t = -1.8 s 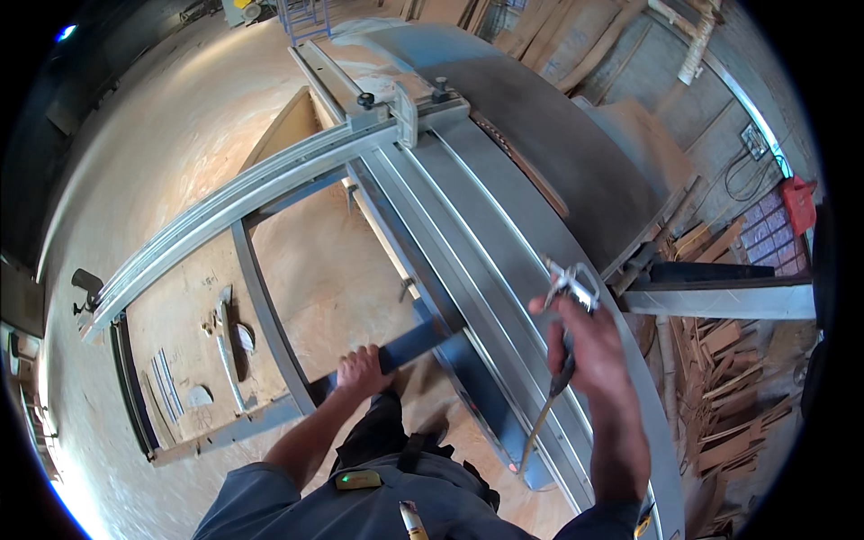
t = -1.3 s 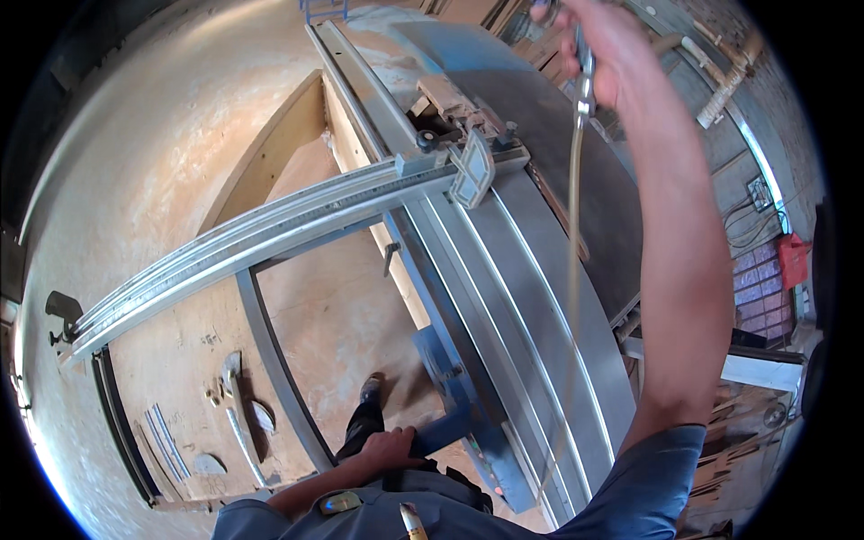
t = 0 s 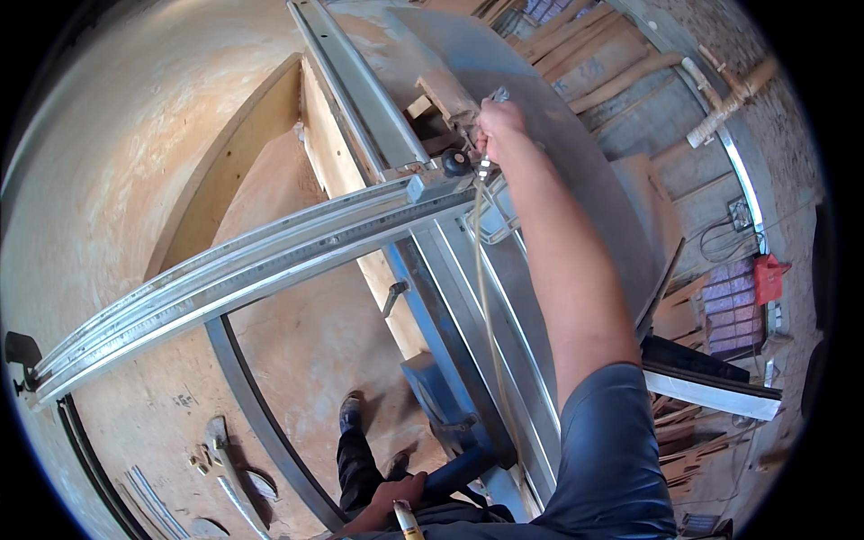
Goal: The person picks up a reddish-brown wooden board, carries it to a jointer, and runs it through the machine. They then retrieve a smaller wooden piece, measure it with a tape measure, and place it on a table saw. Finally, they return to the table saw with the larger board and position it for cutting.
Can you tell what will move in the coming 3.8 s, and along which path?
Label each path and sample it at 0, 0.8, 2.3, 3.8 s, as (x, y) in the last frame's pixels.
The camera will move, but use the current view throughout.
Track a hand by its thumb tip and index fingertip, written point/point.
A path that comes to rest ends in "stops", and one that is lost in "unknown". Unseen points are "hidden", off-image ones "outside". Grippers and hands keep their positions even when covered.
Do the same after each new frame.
metal air blow gun with hose: (491, 115) (605, 193) (596, 511) outside
aluminium sliding saw table with crosscut fence: (533, 391) (549, 431) (591, 507) (591, 507)
left hand: (428, 499)/(421, 479) (429, 497)/(417, 472) (393, 459)/(386, 427) outside
right hand: (486, 100)/(481, 112) (589, 187)/(584, 202) (595, 513)/(585, 513) outside

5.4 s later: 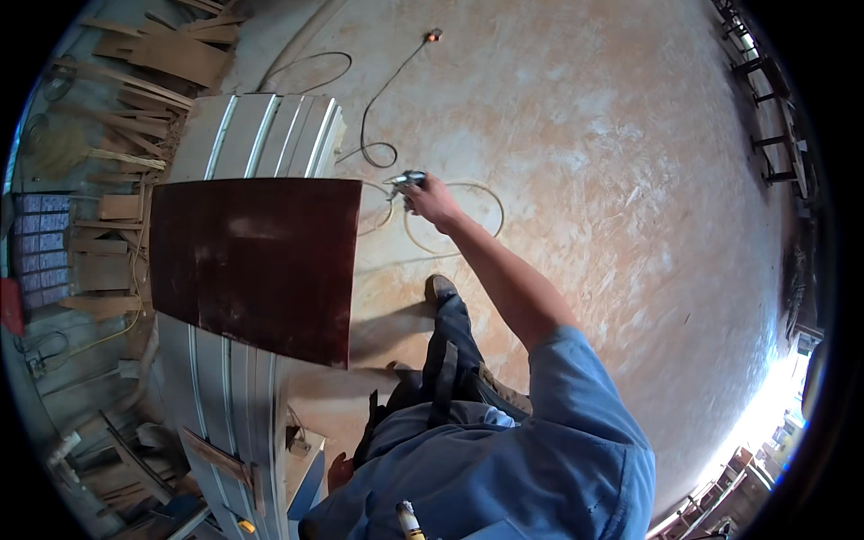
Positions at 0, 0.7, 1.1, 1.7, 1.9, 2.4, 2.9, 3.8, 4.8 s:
metal air blow gun with hose: (408, 181) (377, 196) (355, 226) (345, 189) (331, 194) (333, 224) (333, 224) hidden hidden
reddish-brown wooden board: (254, 263) (259, 269) (232, 318) (229, 445) (236, 457) (243, 481) (293, 530) outside outside
aluminium sliding saw table with crosscut fence: (236, 432) (236, 432) (236, 432) (236, 432) (236, 432) (236, 432) (236, 432) (236, 432) (255, 463)
left hand: (354, 460)/(346, 453) (296, 355)/(304, 333) (237, 423)/(237, 397) outside/(289, 537) outside/(309, 533) (330, 537)/(321, 525) outside outside outside
right hand: (394, 184)/(395, 190) (380, 207)/(379, 212) (368, 228)/(367, 229) (366, 182)/(363, 187) (359, 183)/(356, 188) (401, 233)/(398, 222) (317, 503)/(315, 495) outside outside

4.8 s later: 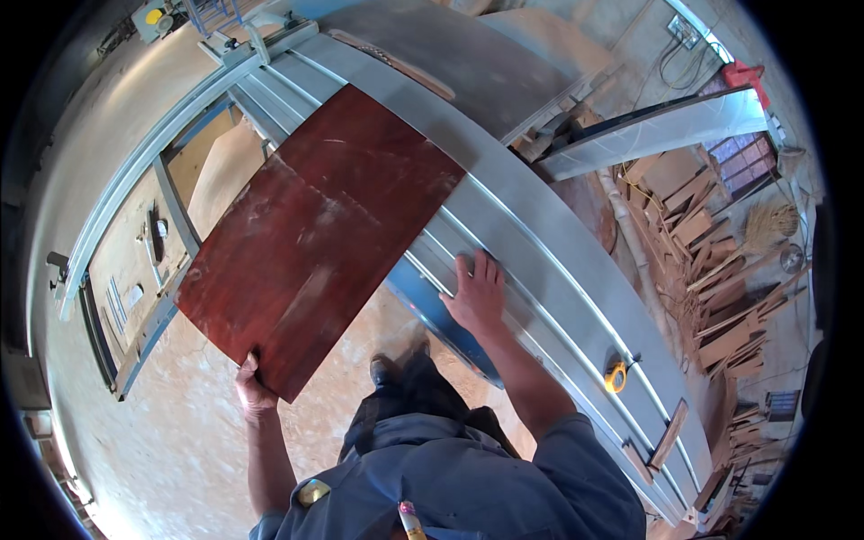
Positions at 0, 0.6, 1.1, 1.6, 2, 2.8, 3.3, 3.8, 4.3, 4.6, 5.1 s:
reddish-brown wooden board: (324, 229) (347, 174) (335, 113) (332, 92) (332, 87) (340, 69) (341, 61) (340, 52) stops
aluminium sliding saw table with crosscut fence: (540, 290) (529, 272) (485, 242) (483, 239) (468, 238) (465, 235) (426, 181) stops
left hand: (250, 356)/(252, 337) (271, 267)/(280, 255) (277, 164)/(284, 158) (278, 127)/(288, 127) (271, 125)/(278, 131) (292, 108)/(290, 122) (298, 95)/(291, 112) (278, 58)/(269, 59) (269, 48)/(261, 55) (266, 44)/(261, 48) (266, 44)/(262, 48)
right hand: (447, 293)/(463, 257) (450, 301)/(465, 265) (454, 314)/(467, 264) (461, 332)/(480, 288) (465, 342)/(485, 294) (462, 353)/(485, 301) (391, 207)/(411, 167) (309, 114)/(320, 87) (305, 113)/(315, 89) (306, 111)/(315, 85) (302, 102)/(311, 82)

